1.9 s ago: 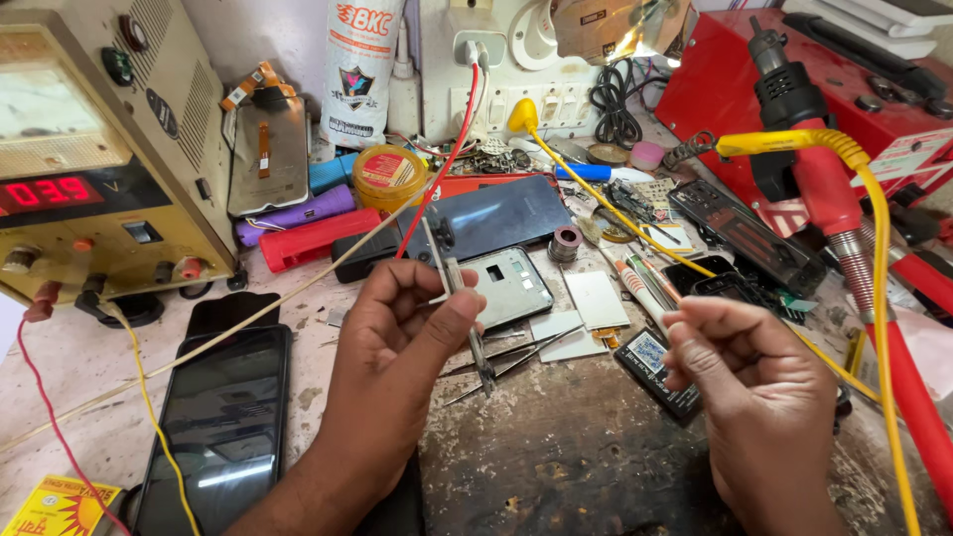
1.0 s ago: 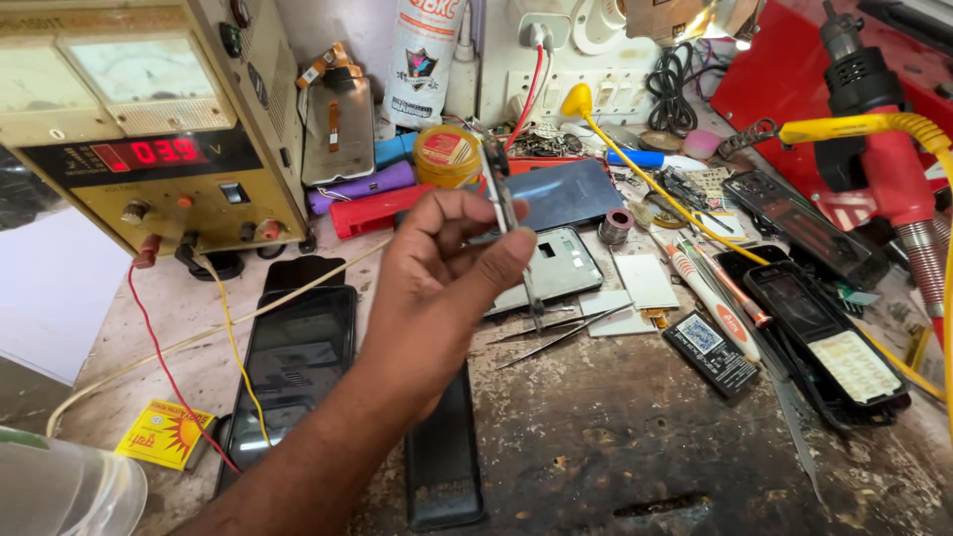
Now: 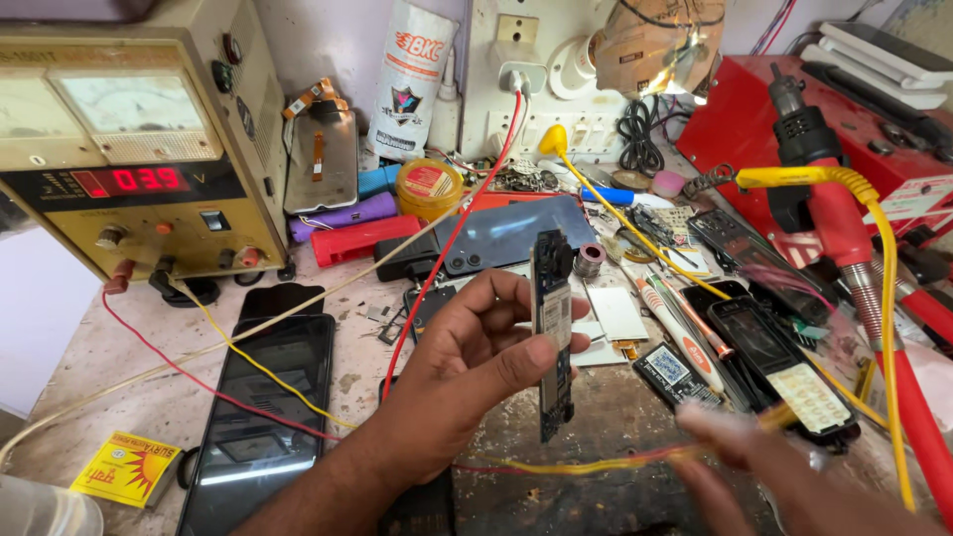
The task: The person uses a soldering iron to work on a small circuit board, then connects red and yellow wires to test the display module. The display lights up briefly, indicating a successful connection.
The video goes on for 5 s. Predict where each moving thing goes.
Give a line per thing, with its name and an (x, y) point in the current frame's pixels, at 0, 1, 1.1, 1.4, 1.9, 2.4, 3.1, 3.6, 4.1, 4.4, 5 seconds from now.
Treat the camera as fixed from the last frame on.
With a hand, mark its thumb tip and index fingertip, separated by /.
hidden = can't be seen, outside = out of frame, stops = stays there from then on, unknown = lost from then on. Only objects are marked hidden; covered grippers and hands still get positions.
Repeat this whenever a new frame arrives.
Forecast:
small blue phone circuit board with display: (552, 333) (512, 298) (509, 295) (513, 291) (522, 280) (526, 282) (528, 287) (541, 291) (545, 292) (548, 298) (550, 298)
thin red power supply wire: (320, 433) (322, 433) (325, 430) (323, 426) (298, 457) (314, 436) (318, 443) (322, 440) (329, 435) stops
thin yellow power supply wire: (345, 423) (339, 440) (341, 438) (337, 437) (319, 456) (329, 454) (329, 460) (327, 455) stops
left hand: (541, 344)/(548, 308) (500, 300)/(504, 263) (498, 297)/(504, 259) (498, 297)/(507, 250) (540, 334)/(510, 253) (558, 350)/(530, 271) (557, 347)/(535, 272) (561, 351)/(553, 278) (561, 362)/(552, 271) (562, 368)/(556, 279) (565, 370)/(557, 277)
right hand: (677, 444)/(688, 397) (647, 309)/(624, 304) (643, 313)/(620, 299) (645, 322)/(628, 320) (610, 361)/(619, 354) (599, 356)/(594, 344) (595, 347)/(586, 340) (606, 348)/(592, 338) (600, 366)/(603, 343) (597, 367)/(595, 349) (596, 370)/(592, 355)

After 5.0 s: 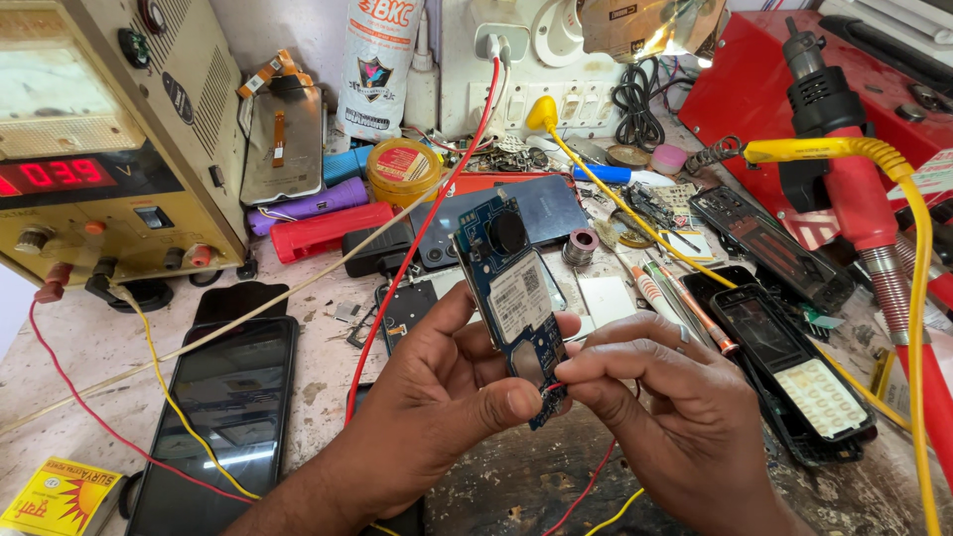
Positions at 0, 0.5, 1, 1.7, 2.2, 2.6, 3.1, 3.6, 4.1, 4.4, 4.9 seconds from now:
small blue phone circuit board with display: (515, 305) (502, 304) (559, 365) (556, 369) (527, 376) (528, 412) (513, 449) (516, 462) (501, 434) (532, 446) (510, 417)
thin red power supply wire: (231, 496) (227, 499) (241, 501) (264, 483) (264, 483) (264, 483) (264, 483) (264, 483) (631, 460) (640, 415) (625, 453)
thin yellow power supply wire: (250, 494) (250, 494) (250, 494) (257, 508) (282, 504) (282, 497) (293, 488) (305, 476) (606, 519) (610, 517) outside
left hand: (528, 397)/(527, 277) (531, 410)/(525, 284) (571, 476)/(593, 352) (583, 484)/(591, 363) (587, 470)/(570, 362) (595, 489)/(555, 406) (585, 489)/(546, 426) (594, 509)/(563, 452) (609, 530)/(558, 444) outside/(579, 463) (617, 521)/(558, 438)
right hand: (570, 384)/(566, 368) (571, 394)/(565, 378) (615, 343)/(604, 338) outside/(672, 514) (614, 450)/(600, 422) (600, 468)/(606, 439) (589, 488)/(602, 458) (592, 497)/(601, 473) (683, 440)/(674, 408) (669, 457)/(662, 437) (628, 475)/(617, 448)

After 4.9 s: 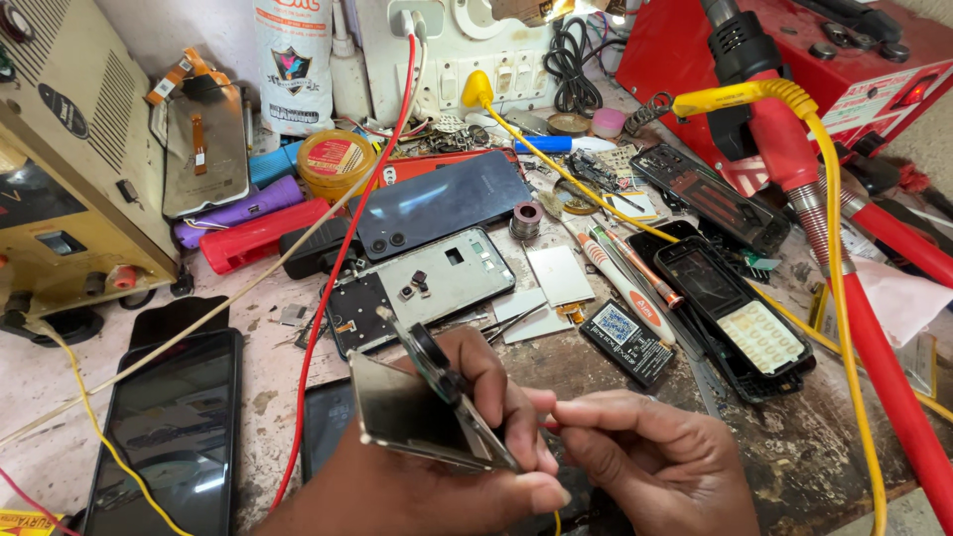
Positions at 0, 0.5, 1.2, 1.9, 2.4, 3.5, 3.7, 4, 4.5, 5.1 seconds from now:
small blue phone circuit board with display: (435, 405) (452, 445) (450, 448) (464, 376) (483, 367) (489, 373) (484, 366) (500, 374) (483, 363) (480, 364)
thin red power supply wire: (552, 424) (554, 439) (557, 442) (546, 382) (544, 415) (547, 416) (539, 419) (548, 423) (543, 414) (543, 410)
thin yellow power supply wire: (557, 521) (545, 529) (545, 526) (533, 495) (534, 508) (501, 508) (506, 503) (504, 509) (508, 500) (503, 500)
left hand: (547, 493)/(485, 419) (555, 513)/(498, 444) (558, 505)/(503, 443) (540, 451)/(516, 381) (552, 440)/(534, 368) (529, 425)/(515, 378) (531, 426)/(513, 375) (533, 429)/(522, 373) (529, 421)/(512, 364) (527, 421)/(508, 368)
right hand: (575, 443)/(562, 417) (577, 453)/(574, 438) (565, 458)/(577, 435) (591, 401)/(593, 387) (566, 415)/(576, 410) (588, 411)/(577, 398) (567, 424)/(585, 401) (575, 423)/(576, 415) (576, 419)/(593, 393) (597, 408)/(590, 399)

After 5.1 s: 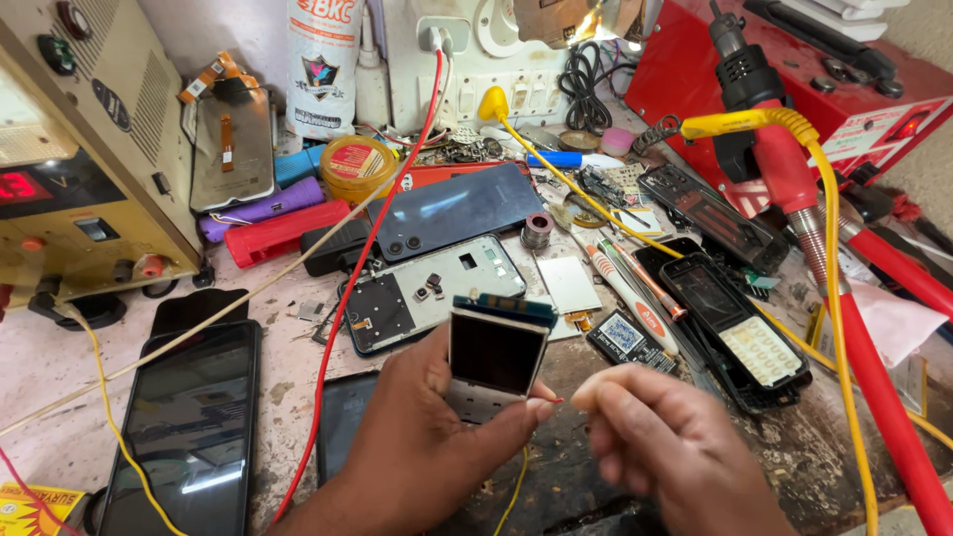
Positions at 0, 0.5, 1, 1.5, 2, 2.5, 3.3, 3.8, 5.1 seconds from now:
small blue phone circuit board with display: (497, 359) (492, 351) (495, 352) (513, 373) (488, 354) (509, 373) (509, 371) (475, 342) (454, 422)
thin red power supply wire: (560, 400) (563, 405) (557, 397) (560, 410) (556, 413) (563, 418) (561, 415) (562, 384) (84, 480)
thin yellow power supply wire: (518, 485) (528, 488) (517, 487) (510, 495) (525, 495) (516, 501) (518, 497) (533, 479) (283, 478)
left hand: (541, 414)/(523, 364) (546, 415)/(527, 365) (541, 409)/(523, 356) (542, 419)/(531, 366) (544, 418)/(528, 364) (550, 426)/(537, 369) (547, 426)/(536, 375) (547, 414)/(522, 353) (540, 457)/(502, 378)
right hand: (606, 408)/(599, 400) (576, 409)/(593, 395) (605, 394)/(612, 383) (591, 405)/(592, 401) (597, 414)/(589, 395) (587, 401)/(595, 412) (583, 388)/(575, 418) (607, 378)/(602, 371) (550, 452)/(571, 424)

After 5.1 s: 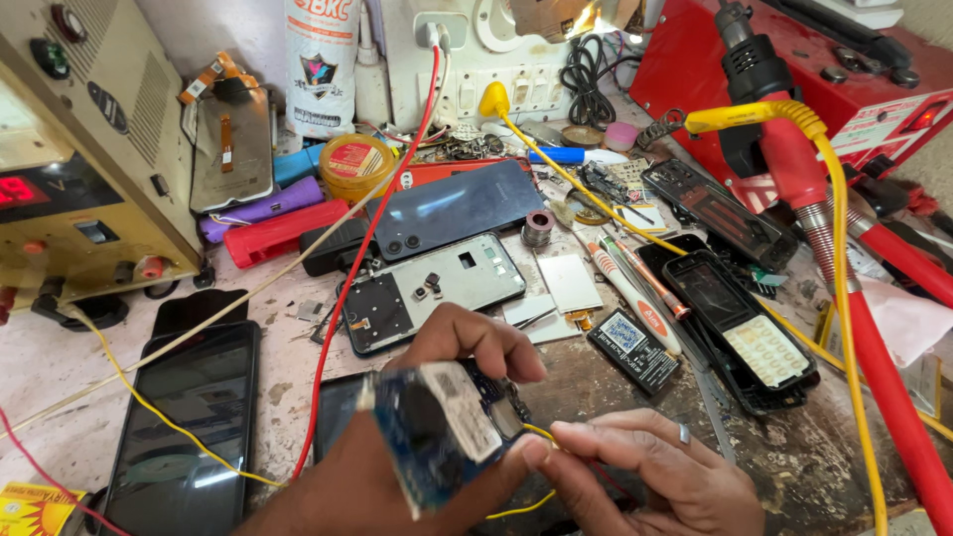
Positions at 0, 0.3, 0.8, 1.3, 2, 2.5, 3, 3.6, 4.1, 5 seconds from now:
small blue phone circuit board with display: (447, 427) (455, 462) (449, 470) (449, 474) (448, 476) (442, 483) (448, 490) (459, 495) (462, 488) (463, 487)
thin red power supply wire: (60, 488) (60, 488) (60, 488) (60, 488) (60, 488) (88, 478) (568, 448) (570, 459) (562, 450) (562, 458)
thin yellow power supply wire: (276, 482) (300, 460) (304, 457) (303, 461) (303, 460) (299, 473) (306, 472) (314, 468) (323, 465) (315, 471)
left hand: (533, 464)/(496, 383) (535, 474)/(509, 414) (542, 481)/(515, 433) (548, 478)/(525, 432) (547, 480)/(521, 443) (552, 498)/(516, 468) (535, 495)/(524, 485) (528, 490)/(535, 485) stops
right hand: (546, 457)/(568, 429) (569, 453)/(582, 428) (565, 461)/(580, 441) (566, 466)/(581, 442) (564, 472)/(579, 432) (612, 447)/(593, 413) (594, 468)/(594, 445) (595, 468)/(593, 444) (586, 459)/(583, 443) (578, 479)/(592, 477)

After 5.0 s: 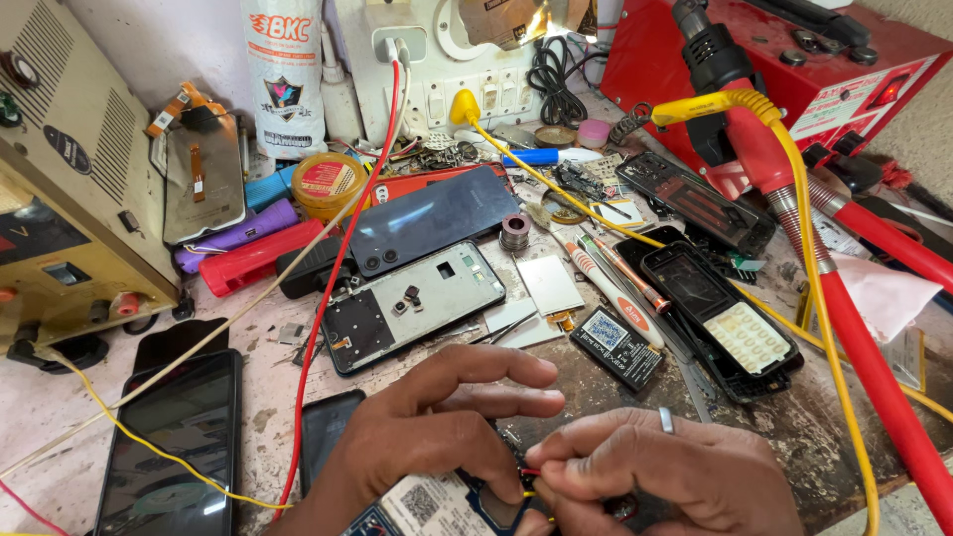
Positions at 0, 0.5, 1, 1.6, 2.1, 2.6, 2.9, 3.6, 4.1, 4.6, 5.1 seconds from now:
small blue phone circuit board with display: (435, 509) (430, 508) (429, 505) (425, 504) (429, 508) (434, 510) (435, 509) (437, 391) (456, 374) (478, 383) (467, 381)
thin red power supply wire: (532, 472) (528, 470) (529, 470) (523, 465) (528, 473) (532, 485) (532, 485) (554, 430) (561, 475) (560, 476) (559, 511)
thin yellow power supply wire: (280, 506) (279, 507) (284, 503) (280, 509) (255, 527) (261, 523) (262, 524) (241, 526) outside outside outside
left hand: (497, 500)/(502, 498) (487, 497)/(494, 503) (493, 509)/(489, 506) (497, 508)/(495, 493) (528, 516)/(505, 502) (530, 527)/(504, 514) (525, 530)/(504, 510) (525, 452)/(497, 430) (515, 431)/(514, 404) (513, 473)/(519, 410) (498, 459)/(504, 430)
right hand: (553, 490)/(565, 488) (554, 487)/(564, 480) (553, 486)/(556, 463) (549, 485)/(551, 465) (548, 492)/(519, 478) (550, 498)/(531, 480) (552, 496)/(545, 479) (554, 449)/(541, 391) (531, 408)/(515, 373) (524, 400)/(508, 374) (513, 437)/(494, 388)

